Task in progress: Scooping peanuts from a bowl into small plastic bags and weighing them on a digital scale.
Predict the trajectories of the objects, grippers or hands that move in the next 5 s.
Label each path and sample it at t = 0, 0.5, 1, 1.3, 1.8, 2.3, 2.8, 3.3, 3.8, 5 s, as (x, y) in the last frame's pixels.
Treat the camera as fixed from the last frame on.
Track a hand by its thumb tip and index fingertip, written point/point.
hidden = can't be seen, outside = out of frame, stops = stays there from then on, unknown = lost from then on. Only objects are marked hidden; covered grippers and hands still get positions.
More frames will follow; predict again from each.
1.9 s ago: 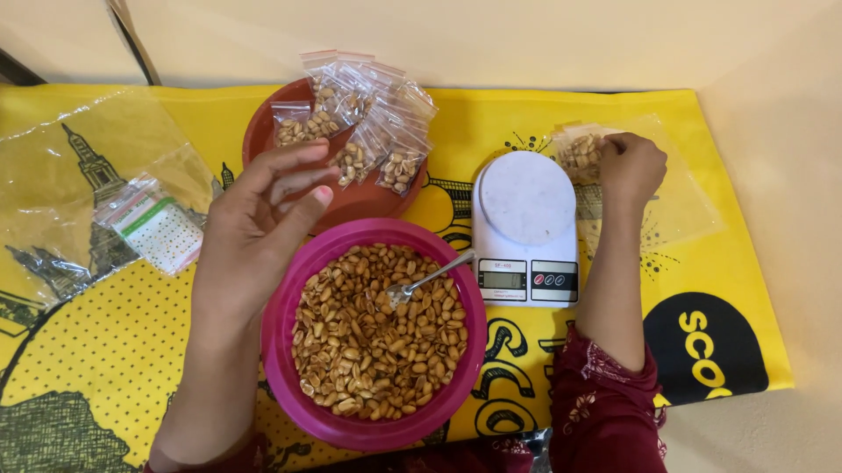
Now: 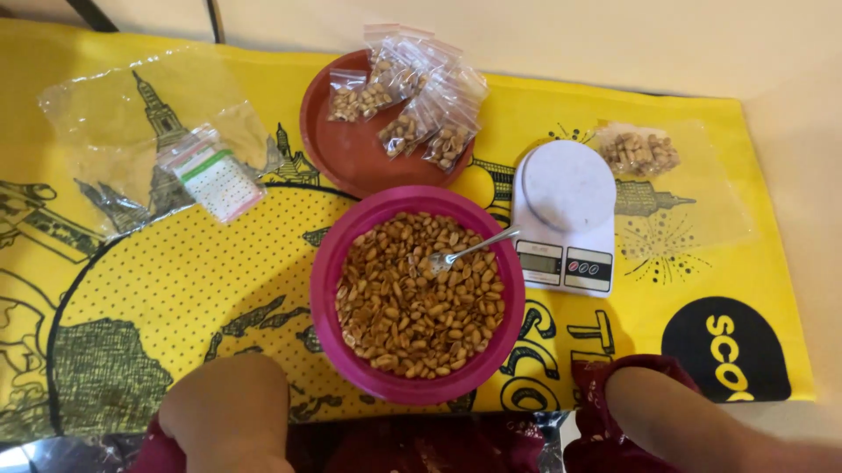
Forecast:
small zip bag of peanuts: (412, 122) (412, 122) (412, 122) (412, 122) (431, 112) (521, 119) (603, 173) (595, 182) stops

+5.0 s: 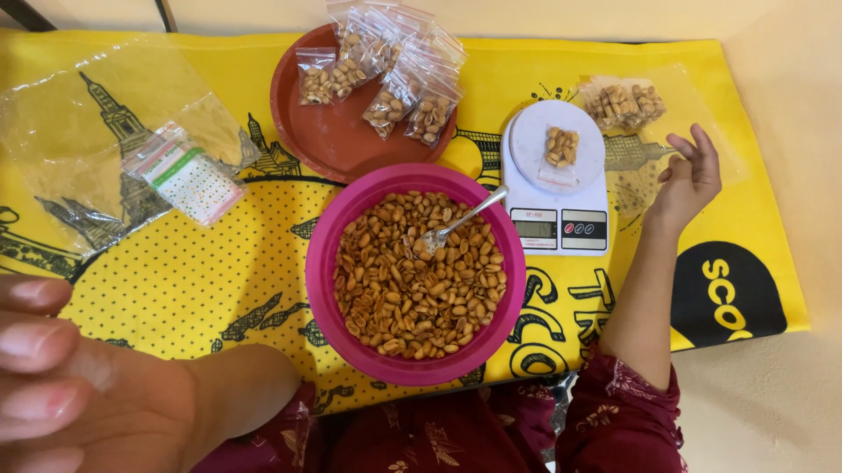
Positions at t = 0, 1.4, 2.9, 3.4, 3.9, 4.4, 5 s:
small zip bag of peanuts: (560, 152) (560, 152) (560, 152) (560, 152) (557, 149) (551, 164) (516, 174)
left hand: outside/(67, 405) outside/(70, 443) outside/(80, 450) outside/(82, 451) outside/(87, 441) outside/(97, 397) (448, 303)/(426, 307)
right hand: (682, 158)/(695, 126) (681, 154)/(745, 132) (714, 160)/(716, 143) (695, 151)/(692, 136) (547, 188)/(551, 163) (556, 194)/(555, 180) (554, 167)/(560, 102)

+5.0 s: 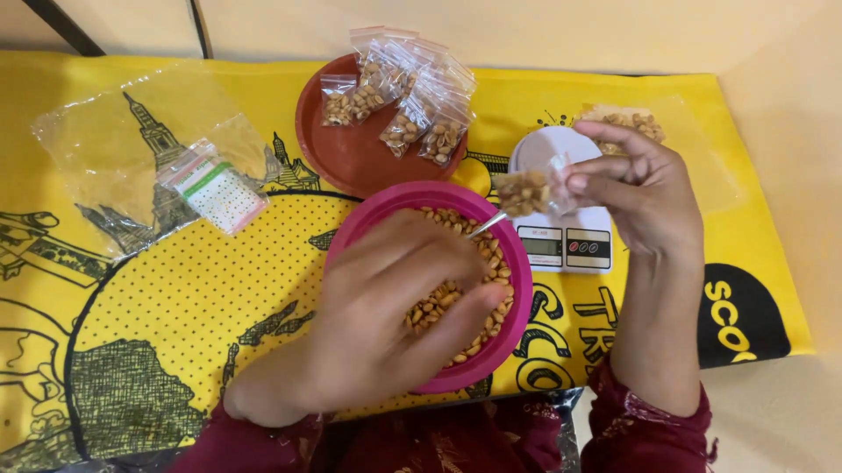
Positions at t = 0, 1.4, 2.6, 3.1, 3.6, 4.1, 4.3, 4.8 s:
small zip bag of peanuts: (533, 192) (471, 216) (477, 226) (473, 222) (465, 211) (460, 212) (452, 208) (480, 202)
left hand: (496, 286)/(475, 290) (477, 196)/(494, 192) (497, 231)/(492, 189) (492, 200)/(473, 208) (486, 201)/(467, 179) (475, 207)/(461, 173) (471, 205)/(451, 173) (497, 236)/(485, 163)
right hand: (571, 185)/(577, 127) (553, 208)/(532, 197) (524, 228)/(530, 180) (491, 211)/(519, 175) (483, 214)/(513, 153) (482, 201)/(504, 158) (481, 193)/(507, 164) (510, 204)/(534, 175)

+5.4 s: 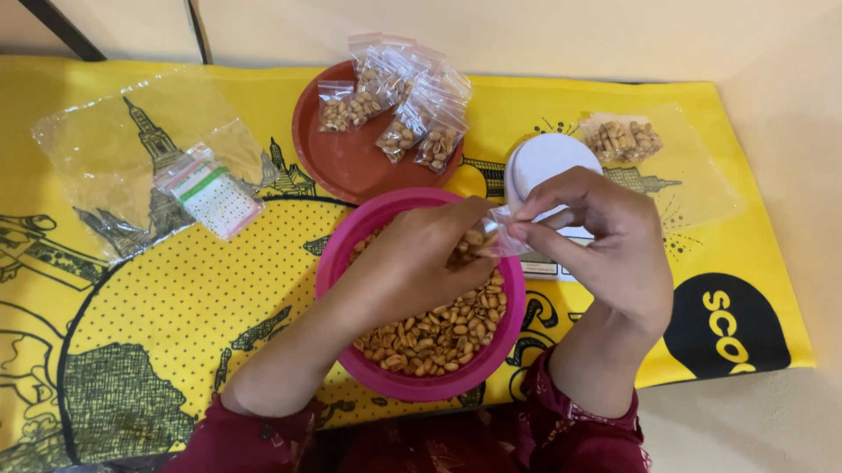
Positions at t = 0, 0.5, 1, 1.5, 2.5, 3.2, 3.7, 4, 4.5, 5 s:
small zip bag of peanuts: (484, 238) (478, 224) (472, 217) (431, 182) (460, 213) (464, 223) (468, 219) (467, 213) (460, 217) (431, 198)
metal spoon: hidden hidden hidden (471, 230) (589, 201) (530, 217) (548, 192) (558, 181) (575, 178) (575, 193)
left hand: (492, 262)/(488, 240) (484, 251)/(481, 233) (479, 242)/(470, 222) (453, 205)/(424, 194) (474, 242)/(464, 185) (480, 246)/(451, 230) (476, 246)/(451, 229) (473, 241)/(455, 223) (474, 239)/(453, 220) (459, 221)/(437, 197)
right hand: (520, 227)/(531, 209) (516, 249)/(507, 227) (514, 219)/(509, 194) (492, 229)/(499, 215) (666, 198)/(670, 183) (593, 204)/(590, 190) (604, 152)/(604, 148) (614, 143)/(611, 145) (643, 143)/(645, 146) (621, 171)/(625, 165)

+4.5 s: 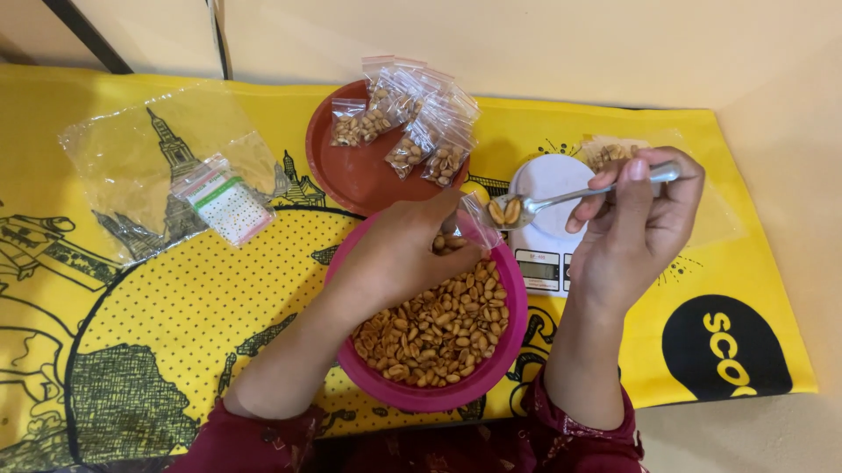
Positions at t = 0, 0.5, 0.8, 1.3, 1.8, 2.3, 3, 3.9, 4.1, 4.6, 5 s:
small zip bag of peanuts: (467, 229) (438, 209) (451, 220) (464, 235) (465, 237) (465, 237) (466, 237) (449, 230) (452, 236) (462, 250) (458, 250)
metal spoon: (579, 193) (574, 207) (623, 225) (586, 229) (585, 207) (584, 208) (576, 209) (612, 210) (606, 229) (526, 246) (523, 226)
left hand: (480, 249)/(461, 231) (467, 231)/(446, 209) (479, 242)/(441, 228) (483, 256)/(458, 241) (483, 257)/(459, 239) (481, 254)/(455, 239) (482, 256)/(454, 241) (481, 247)/(455, 226) (483, 254)/(457, 228) (487, 275)/(474, 241) (483, 271)/(455, 253)
right hand: (643, 163)/(645, 165) (622, 188)/(626, 183) (714, 233)/(725, 224) (653, 221)/(666, 217) (652, 175)/(652, 177) (654, 181)/(655, 185) (649, 186)/(647, 188) (708, 201)/(709, 194) (699, 231)/(707, 222) (596, 234)/(601, 221) (599, 186)/(593, 184)

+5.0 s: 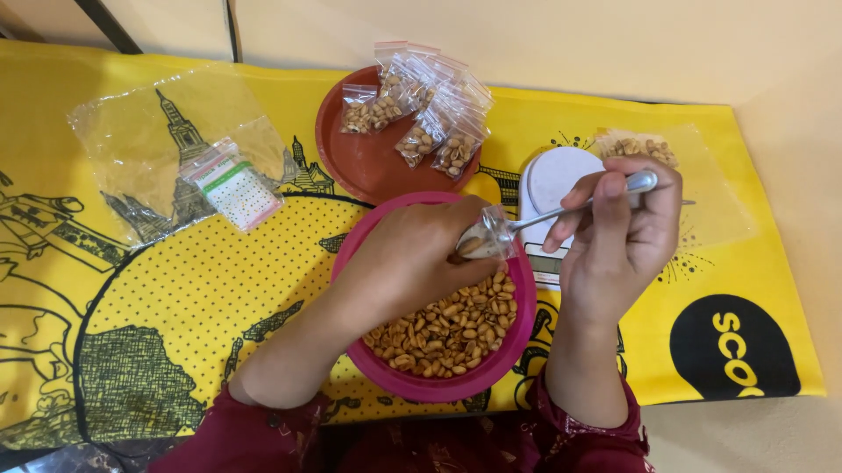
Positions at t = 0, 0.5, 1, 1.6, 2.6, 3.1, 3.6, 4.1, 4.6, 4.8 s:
small zip bag of peanuts: (483, 238) (474, 221) (458, 190) (472, 169) (526, 209) (592, 184) (595, 207) stops
metal spoon: (553, 214) (586, 200) (624, 192) (482, 235) (495, 243) stops
left hand: (494, 263)/(466, 244) (491, 244)/(480, 199) (484, 222)/(468, 191) (466, 181)/(471, 163) (504, 209)/(528, 195) (443, 181)/(464, 146) (432, 180)/(453, 148) (426, 168)/(446, 150) stops
right hand: (620, 178)/(613, 176) (662, 173)/(661, 178) (688, 154)/(688, 159) (500, 215)/(488, 204) (519, 208)/(531, 192) (600, 199)/(603, 193) (680, 217)/(674, 206) (690, 225)/(695, 213) (689, 217)/(694, 209) (677, 211)/(681, 200)

